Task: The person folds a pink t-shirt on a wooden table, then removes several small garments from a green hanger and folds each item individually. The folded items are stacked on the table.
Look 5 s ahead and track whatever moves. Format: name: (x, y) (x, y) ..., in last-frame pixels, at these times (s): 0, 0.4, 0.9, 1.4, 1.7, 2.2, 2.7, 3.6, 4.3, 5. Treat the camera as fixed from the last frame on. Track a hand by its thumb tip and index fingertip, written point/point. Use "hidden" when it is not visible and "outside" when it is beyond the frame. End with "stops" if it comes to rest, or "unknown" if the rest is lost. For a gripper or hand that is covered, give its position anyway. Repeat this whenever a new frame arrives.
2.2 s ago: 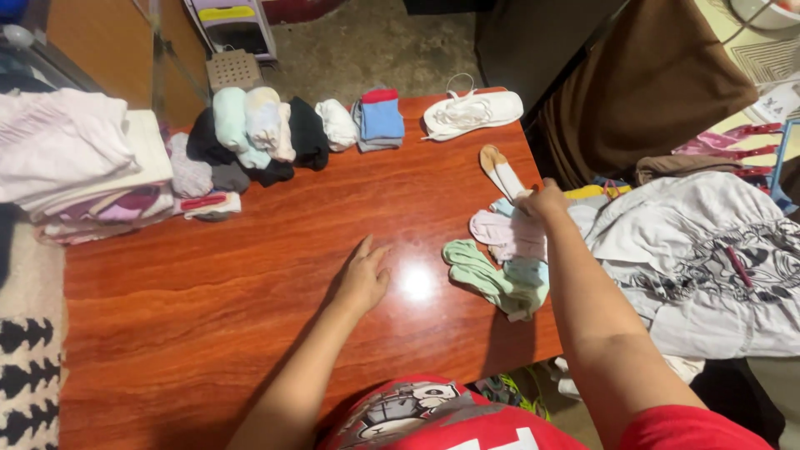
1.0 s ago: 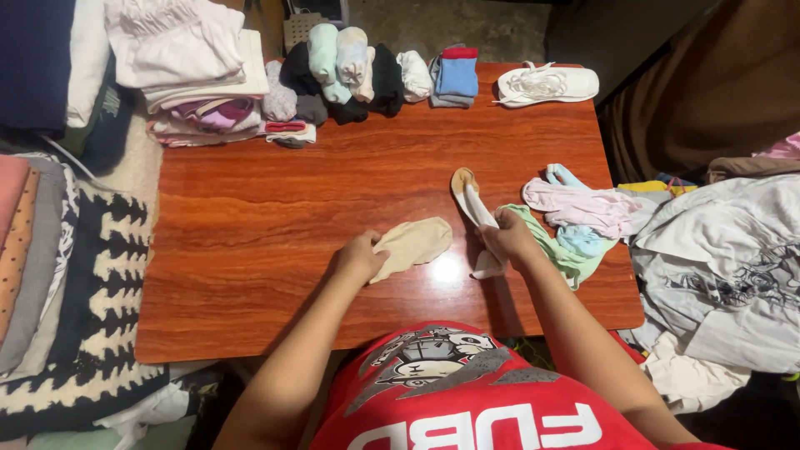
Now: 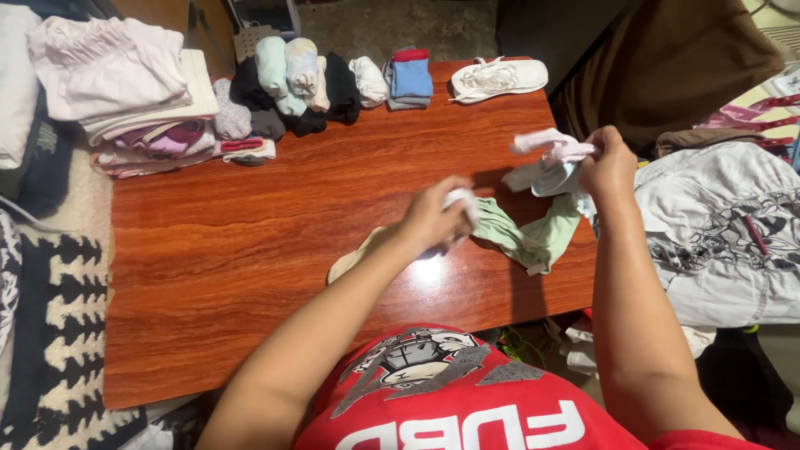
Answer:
pale pink underwear: (556, 146) (530, 157) (353, 201) (351, 231) (383, 247) (394, 215) (362, 249) (387, 271) (361, 237) (331, 263)
beige sock: (354, 259) (354, 259) (354, 259) (484, 189) (519, 222) stops
white and tan sock: (461, 204) (447, 207) (407, 217) stops
light blue underwear: (550, 179) (531, 205) (548, 208) stops
left hand: (461, 216)/(467, 194) (510, 181)/(500, 112) (376, 133)/(375, 111) (377, 169)/(373, 147) (417, 176)/(421, 158) (299, 183)/(305, 175) (201, 194)/(227, 207) (269, 247)/(281, 244) (203, 200)/(207, 199) (130, 225)/(137, 239)
right hand: (591, 157)/(590, 145) (533, 138)/(540, 131) (436, 177)/(432, 164) (487, 196)/(493, 175) (435, 202)/(437, 155) (510, 167)/(506, 173) (529, 224)/(502, 209) (574, 186)/(526, 180) (502, 160)/(504, 142) (494, 239)/(486, 211)

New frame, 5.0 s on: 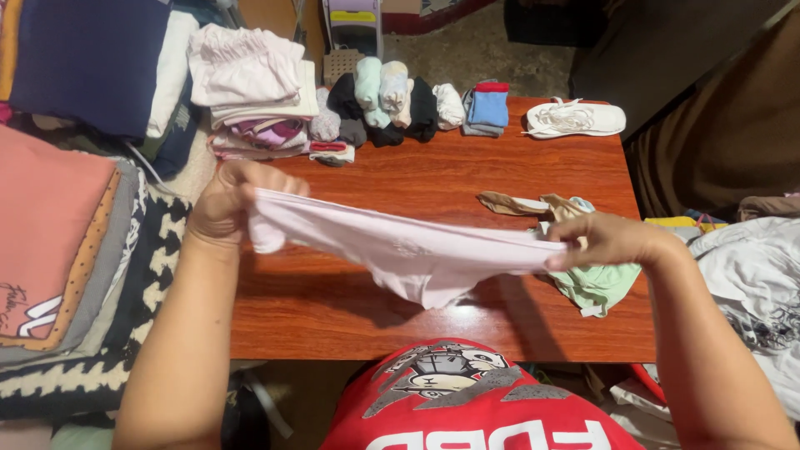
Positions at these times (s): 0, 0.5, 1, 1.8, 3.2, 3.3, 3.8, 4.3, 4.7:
pale pink underwear: (419, 250) (440, 217) (463, 223) (439, 236) (466, 233) (468, 228) (462, 215) (432, 223) (428, 262)
left hand: (258, 193)/(257, 205) (316, 200)/(315, 197) (346, 190)/(345, 175) (369, 206)/(370, 190) (366, 209)/(353, 210) (337, 201)/(328, 207) (337, 194)/(328, 176) (310, 262)/(316, 257) (368, 282)/(378, 273)
right hand: (554, 265)/(548, 238) (583, 210)/(584, 204) (588, 201)/(588, 187) (536, 215)/(536, 210) (597, 193)/(592, 206) (645, 202)/(634, 214) (603, 179)/(609, 177) (571, 243)/(560, 236) (487, 267)/(478, 258)

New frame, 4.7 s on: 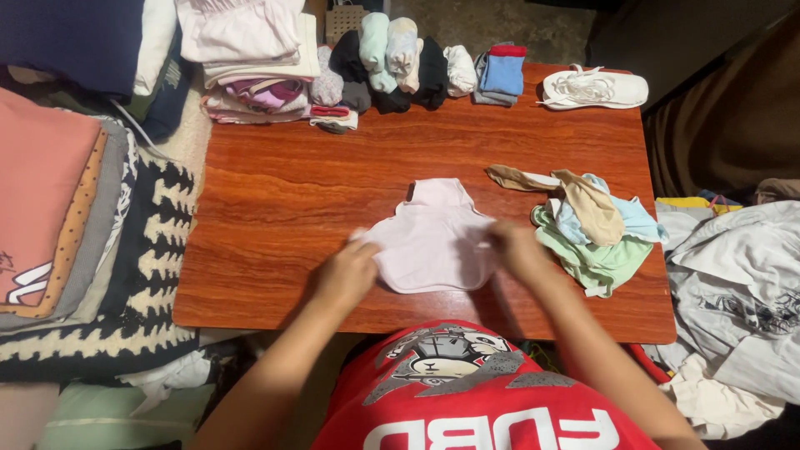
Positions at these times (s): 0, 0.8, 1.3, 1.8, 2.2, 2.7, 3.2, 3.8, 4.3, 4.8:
pale pink underwear: (431, 240) (411, 220) (435, 225) (451, 232) (450, 220) (476, 201) (487, 199) (462, 41) (459, 66) (459, 66)
beige sock: (592, 209) (592, 209) (592, 209) (592, 209) (592, 209) (592, 209) (592, 209) (592, 209) (587, 184) (541, 205)
left hand: (371, 259)/(380, 250) (419, 257)/(423, 249) (432, 240)/(428, 235) (425, 201)/(431, 201) (420, 175)/(426, 186) (430, 173)/(434, 188) (484, 224)/(479, 191) (475, 76)/(459, 46) (503, 156)/(499, 103) (534, 198)/(531, 172)
right hand: (491, 247)/(483, 237) (423, 232)/(413, 209) (439, 254)/(442, 235) (478, 208)/(460, 219) (492, 200)/(462, 202) (530, 161)/(514, 170) (514, 155)/(510, 157) (520, 203)/(520, 207) (587, 206)/(602, 193) (532, 206)/(527, 198)

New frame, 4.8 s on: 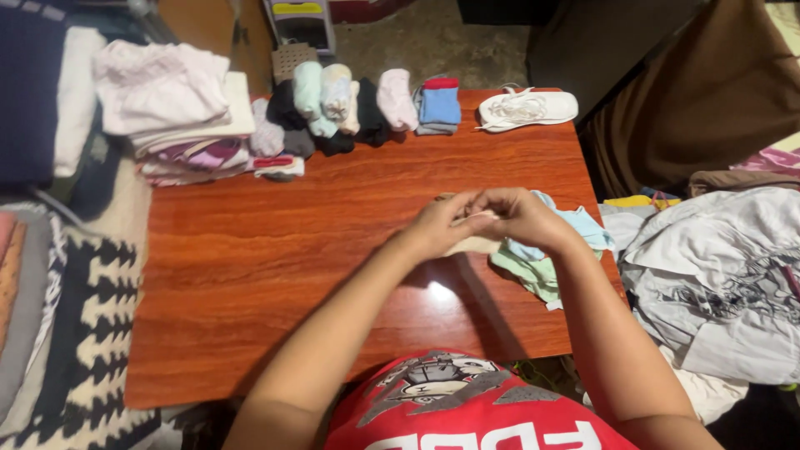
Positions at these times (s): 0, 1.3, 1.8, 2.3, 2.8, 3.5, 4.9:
beige sock: (475, 240) (415, 259) (406, 230) (452, 193) (438, 104) (444, 98) (444, 98)
white and tan sock: (445, 198) (445, 198) (445, 198) (445, 198) (445, 198) (452, 174) (393, 275)
left hand: (481, 224)/(476, 197) (407, 266)/(420, 228) (392, 229)/(390, 211) (424, 247)/(420, 220) (435, 247)/(432, 229) (442, 235)/(417, 199) (387, 233)/(403, 223)
right hand: (480, 231)/(475, 223) (417, 238)/(418, 236) (417, 236)/(433, 205) (460, 179)/(457, 176) (451, 112)/(450, 103) (458, 193)/(461, 189) (429, 250)/(432, 225)

